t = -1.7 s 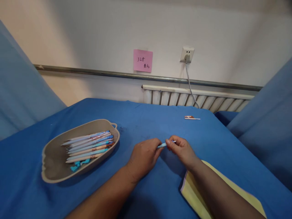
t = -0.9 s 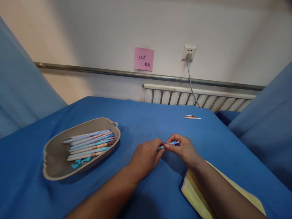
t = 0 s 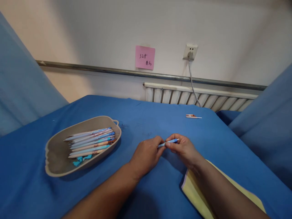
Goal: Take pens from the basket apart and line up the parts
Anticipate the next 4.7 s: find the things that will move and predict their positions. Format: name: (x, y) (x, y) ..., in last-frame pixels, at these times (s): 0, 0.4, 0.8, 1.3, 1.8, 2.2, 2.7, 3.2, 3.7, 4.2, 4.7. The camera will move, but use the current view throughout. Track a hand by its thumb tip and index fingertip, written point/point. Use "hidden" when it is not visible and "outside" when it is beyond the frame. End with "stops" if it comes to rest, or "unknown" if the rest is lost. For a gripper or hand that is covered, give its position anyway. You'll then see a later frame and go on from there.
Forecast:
blue pen upper half with clicker: (171, 142) (170, 142) (171, 138) (172, 138) (171, 137) (167, 132) (155, 129) (153, 131) (151, 133) stops
pale lavender pen lower barrel: hidden hidden hidden (161, 147) (162, 149) (163, 150) (165, 153) (166, 155) (165, 158) (164, 156) (162, 151)
left hand: (165, 148)/(164, 147) (165, 147)/(164, 146) (165, 142)/(164, 149) (168, 146)/(166, 148) (169, 145)/(164, 146) (166, 139)/(163, 142) (155, 131)/(159, 128) (158, 136)/(161, 133) (157, 139)/(158, 136) stops
right hand: (166, 144)/(168, 143) (167, 138)/(170, 147) (168, 140)/(169, 140) (169, 140)/(169, 141) (169, 137)/(167, 138) (169, 136)/(168, 140) (164, 146)/(158, 147) (164, 149)/(159, 152) (163, 154)/(161, 155) (161, 157)/(163, 155) (157, 155)/(163, 153)

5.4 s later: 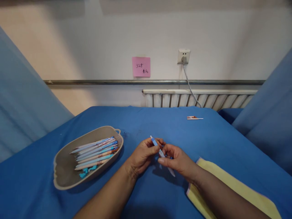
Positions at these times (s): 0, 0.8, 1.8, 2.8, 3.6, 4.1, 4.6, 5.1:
blue pen upper half with clicker: (155, 142) (153, 140) (155, 138) (151, 135) (148, 133) (146, 133) (147, 136) (146, 135)
pale lavender pen lower barrel: (167, 165) (166, 165) (164, 158) (164, 155) (164, 154) (164, 153) stops
left hand: (160, 147)/(162, 143) (157, 146)/(160, 143) (163, 149)/(164, 146) (159, 142)/(160, 142) (154, 136)/(155, 137) (153, 136)/(153, 136) (149, 136)/(153, 136) (148, 135)/(152, 135)
right hand: (159, 159)/(162, 158) (162, 158)/(159, 163) (157, 159)/(163, 158) (163, 147)/(159, 155) stops

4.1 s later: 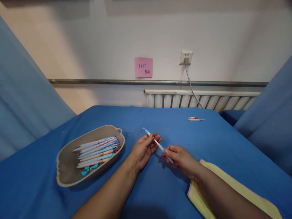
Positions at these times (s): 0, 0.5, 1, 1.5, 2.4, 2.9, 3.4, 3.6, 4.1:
blue pen upper half with clicker: (148, 133) (148, 136) (147, 135) (151, 137) (142, 133) (142, 133) (153, 138) (153, 137) (152, 135)
pale lavender pen lower barrel: (165, 153) (165, 151) (166, 151) (166, 152) (168, 154) (172, 149) (169, 149) (169, 149) (174, 141)
white ink refill: (156, 141) (157, 140) (159, 141) (157, 141) (155, 140) (155, 142) (166, 155) (167, 153) (172, 143)
left hand: (154, 136)/(155, 136) (151, 136)/(154, 136) (150, 134)/(153, 135) (152, 136)/(156, 137) (150, 133)/(149, 135) (149, 133)/(149, 135) (163, 142)/(162, 143) (162, 140)/(161, 143) (162, 138)/(161, 144)
right hand: (164, 149)/(164, 157) (164, 148)/(164, 156) (164, 147)/(165, 155) (164, 147)/(164, 156) (166, 148)/(166, 157) (168, 148)/(172, 153) (164, 153)/(167, 156) (163, 153)/(165, 156) (170, 145)/(172, 149)

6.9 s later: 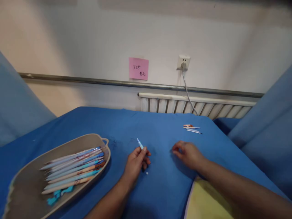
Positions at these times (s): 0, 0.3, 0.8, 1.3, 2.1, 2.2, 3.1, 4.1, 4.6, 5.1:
blue pen upper half with clicker: (140, 144) (137, 144) (140, 143) (140, 143) (143, 145) (143, 145) (156, 157) (193, 133) (195, 135) (193, 136)
tiny white pen part: (147, 173) (146, 174) hidden hidden (194, 132) (194, 132) hidden hidden hidden hidden
dark blue pen clip: hidden hidden hidden (201, 134) (198, 131) (198, 131) (194, 134) stops
left hand: (147, 146)/(149, 154) (144, 146)/(146, 153) (147, 146)/(148, 154) (149, 146)/(149, 153) (150, 148)/(150, 156) (151, 147)/(151, 156) (160, 163)/(154, 167) (159, 162)/(157, 165) stops
right hand: (176, 151)/(174, 150) (147, 179)/(147, 173) (186, 136)/(186, 136) (203, 128)/(196, 129) (197, 131)/(198, 129) (198, 132)/(199, 130) (168, 148)/(167, 141) (195, 130)/(194, 132) stops

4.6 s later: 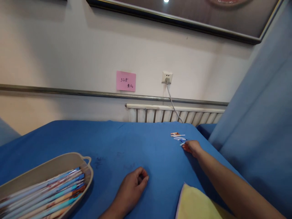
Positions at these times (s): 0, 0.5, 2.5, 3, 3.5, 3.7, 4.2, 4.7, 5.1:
turquoise and white pen: hidden hidden hidden (79, 191) (73, 179) (116, 173) (145, 172) (146, 173) (144, 177)
right hand: (184, 140)/(183, 141) (184, 140)/(183, 141) (141, 202)/(138, 198) (140, 203)/(138, 200) (138, 200)/(138, 198) (141, 194)/(136, 184) (156, 163)/(155, 165) (155, 164)/(155, 166) (148, 172)/(151, 172)

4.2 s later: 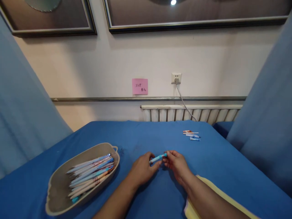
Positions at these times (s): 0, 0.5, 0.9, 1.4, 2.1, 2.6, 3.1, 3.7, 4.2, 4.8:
turquoise and white pen: (157, 158) (158, 159) (156, 161) (158, 150) (154, 154) (153, 154) (150, 152) (154, 154) (155, 157) (156, 157)
teal pen clip: (165, 155) (164, 156) hidden hidden (167, 159) (166, 163) (166, 170) (169, 179) (169, 179) hidden
left hand: (161, 161)/(156, 159) (156, 155)/(152, 162) (156, 158)/(153, 158) (139, 149)/(138, 143) (152, 152)/(152, 153) (150, 150)/(150, 153) (147, 149)/(148, 151) (157, 156)/(159, 153) (153, 154)/(155, 154) (158, 154)/(156, 158)
right hand: (166, 151)/(165, 154) (165, 151)/(165, 154) (160, 157)/(162, 158) (166, 153)/(167, 155) (165, 153)/(163, 156) (163, 156)/(164, 157) (163, 158)/(163, 158) (163, 153)/(164, 163) (159, 158)/(158, 164) (159, 162)/(159, 167)

